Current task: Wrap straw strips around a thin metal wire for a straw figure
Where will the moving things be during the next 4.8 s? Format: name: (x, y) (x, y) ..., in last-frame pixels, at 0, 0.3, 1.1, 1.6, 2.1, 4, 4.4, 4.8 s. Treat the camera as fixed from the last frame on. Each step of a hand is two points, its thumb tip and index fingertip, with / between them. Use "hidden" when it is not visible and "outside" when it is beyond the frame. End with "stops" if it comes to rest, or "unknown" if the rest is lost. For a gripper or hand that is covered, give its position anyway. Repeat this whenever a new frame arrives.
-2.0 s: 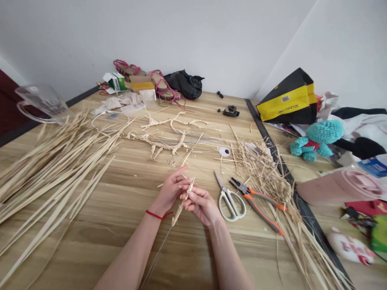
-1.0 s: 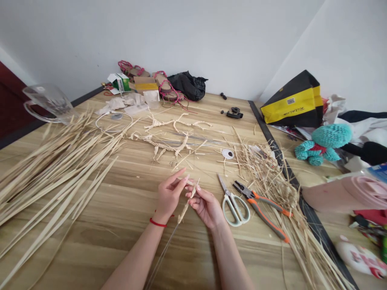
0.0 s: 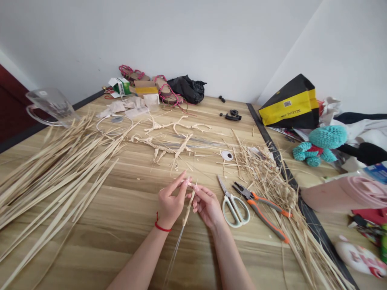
straw-wrapped metal wire: (187, 214) (187, 214) (192, 212) (190, 212) (187, 212) hidden (180, 209) (181, 204)
long flat straw strip: (189, 183) (176, 176) (143, 181) (156, 177) (162, 177) (151, 116) (196, 188) (196, 188)
left hand: (188, 184)/(186, 173) (171, 171)/(160, 161) (198, 185)/(201, 186) (198, 185)/(197, 196) (197, 184)/(200, 191) unknown
right hand: (195, 188)/(190, 187) (195, 188)/(190, 187) (200, 185)/(197, 186) (199, 186)/(194, 190) (195, 191)/(193, 190) (157, 171)/(153, 168) (200, 184)/(195, 190) (206, 189)/(205, 187)

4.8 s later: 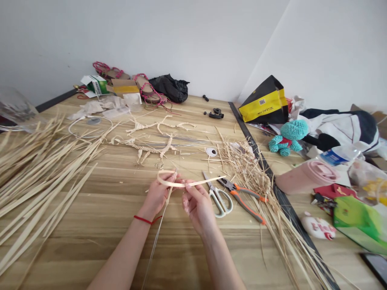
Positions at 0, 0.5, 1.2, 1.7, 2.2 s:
long flat straw strip: (180, 185) (184, 178) (186, 173) (178, 170) (172, 166)
right hand: (188, 184)/(188, 183) (202, 173)/(196, 175) (208, 166)/(203, 168) (193, 169)/(192, 171) (197, 168)/(189, 173)

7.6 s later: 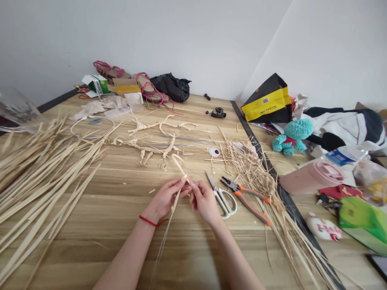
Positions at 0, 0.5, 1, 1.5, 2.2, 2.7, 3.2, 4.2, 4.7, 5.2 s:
straw-wrapped metal wire: (174, 206) (169, 202) (164, 202) (166, 203) (168, 207) (170, 207) (172, 209) (178, 213) (174, 211) (171, 202)
long flat straw strip: (180, 167) (190, 192) (203, 222) (192, 221) (206, 226) (198, 234) (200, 234) (214, 234) (196, 232) (201, 222)
branched woven straw figure piece: hidden hidden hidden hidden hidden hidden hidden hidden (244, 161) (232, 157)
left hand: (186, 183)/(189, 179) (177, 174)/(183, 173) (174, 173)/(178, 169) (179, 175)/(183, 173) (181, 175)/(186, 178) (183, 177)/(190, 180) (185, 180)/(190, 183) (192, 183)/(194, 189) (187, 181)/(192, 186) (180, 174)/(185, 175)
right hand: (192, 182)/(192, 192) (209, 217)/(206, 228) unknown

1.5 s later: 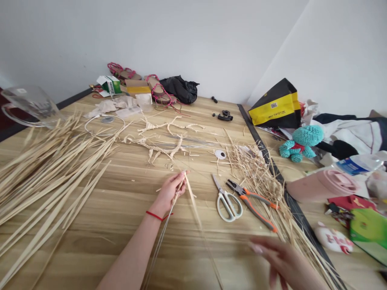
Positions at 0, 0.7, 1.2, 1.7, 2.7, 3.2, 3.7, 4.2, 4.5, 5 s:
straw-wrapped metal wire: (174, 201) (175, 205) (177, 206) (180, 208) (185, 212) (181, 209) (178, 201) (184, 198) stops
long flat straw strip: (198, 222) (211, 227) (203, 234) (206, 234) (220, 235) (202, 231) (207, 222) (203, 221) (200, 220) (200, 220)
branched woven straw figure piece: hidden hidden hidden hidden hidden (253, 164) (241, 160) (228, 156) (211, 163) (207, 166)
left hand: (187, 175)/(190, 173) (189, 175)/(193, 178) (190, 177)/(197, 180) (193, 180)/(197, 184) (199, 184)/(201, 189) (194, 181)/(199, 187) (188, 174)/(192, 175) (185, 174)/(186, 168) (187, 173)/(193, 167) (187, 173)/(193, 174)
right hand: (245, 235)/(239, 235) (188, 193)/(189, 201) (189, 198)/(192, 208) (192, 191)/(192, 200) (198, 197)/(198, 207) (221, 179)/(218, 185) unknown

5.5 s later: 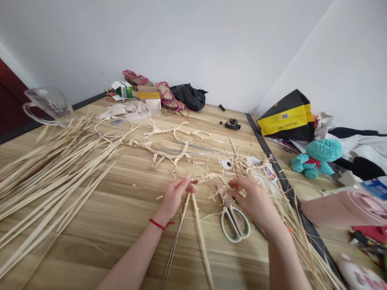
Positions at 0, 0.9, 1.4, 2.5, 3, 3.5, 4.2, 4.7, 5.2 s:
branched woven straw figure piece: (213, 176) (222, 169) (261, 172) (259, 167) (268, 145) (247, 146) (237, 168) (235, 168) (236, 163)
left hand: (188, 179)/(195, 187) (186, 176)/(195, 180) (188, 177)/(196, 182) (191, 180)/(198, 184) (190, 181)/(196, 181) (197, 163)/(201, 158) (237, 161)/(236, 153) (237, 156)/(235, 155) (236, 155)/(235, 151)
right hand: (232, 191)/(228, 187) (241, 185)/(237, 180) (276, 178)/(276, 173) (259, 178)/(258, 181) (274, 176)/(275, 174) (270, 181)/(265, 176) (255, 192)/(251, 188) (259, 187)/(258, 186) (264, 178)/(260, 176)

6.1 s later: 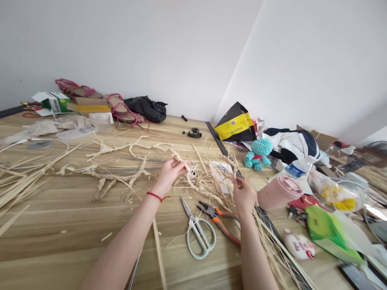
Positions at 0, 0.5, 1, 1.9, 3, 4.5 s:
straw-wrapped metal wire: (134, 271) (134, 271) (134, 271) (134, 271) (134, 271) (140, 254)
long flat straw strip: (160, 254) (160, 254) (160, 254) (160, 254) (160, 254) outside
branched woven straw figure piece: (187, 171) (189, 172) (188, 172) (192, 173) hidden (132, 180)
white handwritten paper note: (222, 175) (222, 175) (224, 176) (232, 168) (154, 202) (39, 205)
left hand: (188, 163)/(185, 161) (189, 164)/(183, 161) (187, 165)/(183, 162) (191, 170)/(187, 160) (114, 213)/(122, 204) (152, 234)/(155, 219)
right hand: (235, 180)/(237, 178) (225, 180)/(226, 179) (240, 174)/(238, 174) (238, 158)/(242, 157) (198, 177)/(197, 175) (153, 234)/(158, 233)

